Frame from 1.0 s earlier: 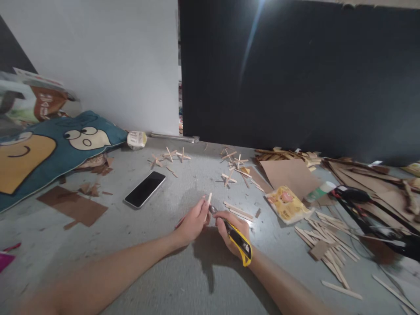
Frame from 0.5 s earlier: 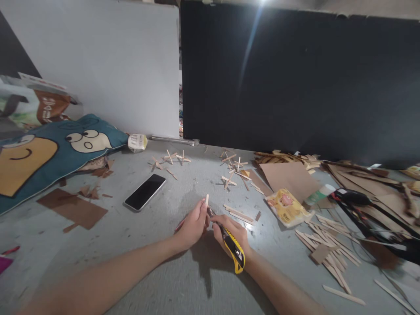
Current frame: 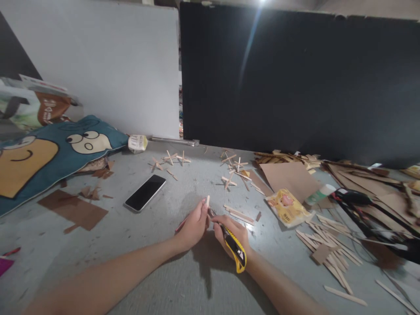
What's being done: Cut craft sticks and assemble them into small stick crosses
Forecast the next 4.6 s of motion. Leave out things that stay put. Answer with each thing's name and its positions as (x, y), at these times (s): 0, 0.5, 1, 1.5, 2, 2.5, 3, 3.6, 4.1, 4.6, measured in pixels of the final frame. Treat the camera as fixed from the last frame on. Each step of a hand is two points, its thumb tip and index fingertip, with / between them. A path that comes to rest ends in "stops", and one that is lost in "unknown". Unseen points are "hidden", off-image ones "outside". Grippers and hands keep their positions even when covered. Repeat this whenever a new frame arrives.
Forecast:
yellow and black utility knife: (232, 244) (238, 243) (230, 247) (233, 246) (231, 246) (235, 248) (229, 257) (235, 237) stops
left hand: (209, 203)/(211, 211) (209, 205)/(212, 209) (211, 204)/(211, 212) (209, 203)/(210, 213) (209, 202)/(209, 212) (208, 205)/(209, 213) (205, 198)/(206, 209) (213, 208)/(211, 208) stops
right hand: (216, 224)/(210, 224) (218, 222)/(213, 223) (216, 225)/(209, 227) (219, 223)/(212, 226) (217, 225)/(211, 226) (219, 224)/(213, 227) (217, 232)/(209, 234) (220, 219)/(218, 211) stops

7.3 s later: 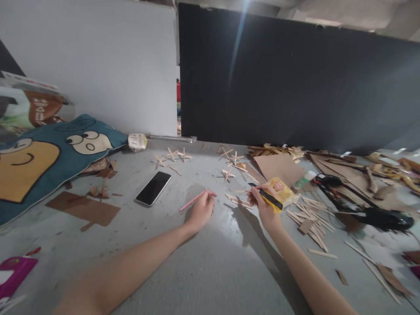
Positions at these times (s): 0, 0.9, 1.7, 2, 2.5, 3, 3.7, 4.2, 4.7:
yellow and black utility knife: (268, 197) (243, 214) (250, 209) (254, 207) (243, 216) (240, 218) (229, 220) (239, 215) (236, 203)
pink pencil: (192, 202) (192, 202) (192, 202) (192, 202) (192, 202) (198, 197) (195, 193) (194, 196) (212, 215)
wooden craft stick: (241, 192) (222, 204) (237, 202) (237, 202) hidden hidden hidden hidden hidden
left hand: (213, 199)/(216, 198) (227, 202)/(226, 207) (221, 200)/(226, 204) (219, 201)/(224, 203) (209, 204)/(214, 205) (194, 200)/(195, 203) (191, 199)/(195, 193) (194, 203)/(192, 205) (211, 218)/(210, 222)
right hand: (252, 187)/(254, 190) (229, 209)/(231, 208) (244, 203)/(247, 202) (254, 202)/(253, 197) (245, 204)/(242, 203) (246, 203)/(242, 203) (239, 211)/(234, 204) (243, 201)/(243, 200) (226, 211)/(214, 198)

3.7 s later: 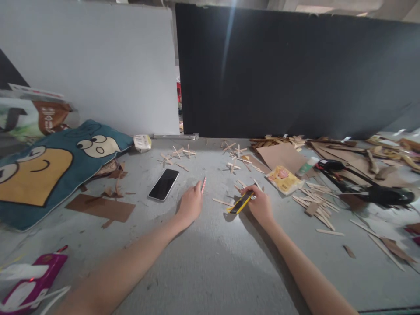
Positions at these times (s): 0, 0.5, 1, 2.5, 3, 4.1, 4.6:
yellow and black utility knife: (241, 204) (249, 200) (253, 194) stops
pink pencil: (203, 186) (203, 188) (223, 202) (251, 200) (243, 208) (241, 204) (241, 204)
left hand: (200, 193)/(202, 186) (203, 195)/(201, 198) (221, 208)/(220, 212) (220, 214)/(227, 212) (217, 213)/(220, 198) (220, 217)/(217, 197) (219, 217)/(217, 196)
right hand: (247, 200)/(241, 194) (249, 191)/(249, 189) (234, 200)/(222, 189) (243, 197)/(239, 193) (234, 205)/(224, 199) (219, 205)/(224, 210) (220, 207)/(225, 210)

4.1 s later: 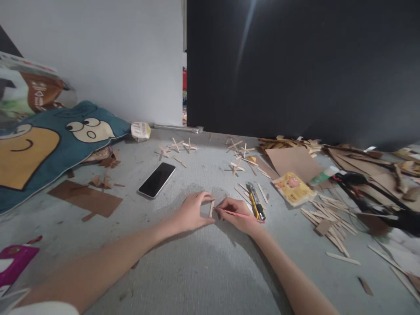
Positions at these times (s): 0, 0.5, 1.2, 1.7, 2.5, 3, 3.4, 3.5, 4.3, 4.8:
left hand: (214, 222)/(214, 199) (214, 222)/(214, 198) (215, 223)/(214, 198) (204, 206)/(213, 199) (212, 215)/(214, 200) stops

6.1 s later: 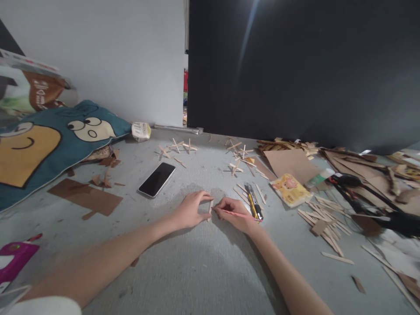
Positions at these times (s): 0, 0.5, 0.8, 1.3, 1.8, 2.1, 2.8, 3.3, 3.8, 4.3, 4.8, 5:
left hand: (211, 217)/(212, 200) (210, 217)/(212, 199) (210, 217)/(212, 200) (211, 217)/(212, 199) (211, 218)/(212, 199) (210, 217)/(212, 199) (210, 217)/(212, 200) (210, 217)/(212, 200) (211, 218)/(212, 199) (210, 218)/(212, 199) (205, 209)/(211, 192) (212, 223)/(214, 199)

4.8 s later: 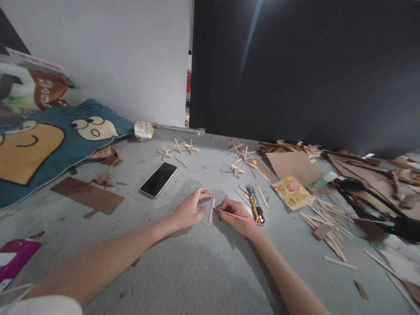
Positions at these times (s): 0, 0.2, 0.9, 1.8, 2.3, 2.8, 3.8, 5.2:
left hand: (207, 210)/(212, 193) (213, 224)/(216, 200) (216, 221)/(215, 208) (216, 228)/(219, 210) stops
right hand: (215, 211)/(222, 216) (215, 212)/(222, 216) (225, 200)/(228, 204) (223, 205)/(221, 204) (220, 210)/(223, 216) stops

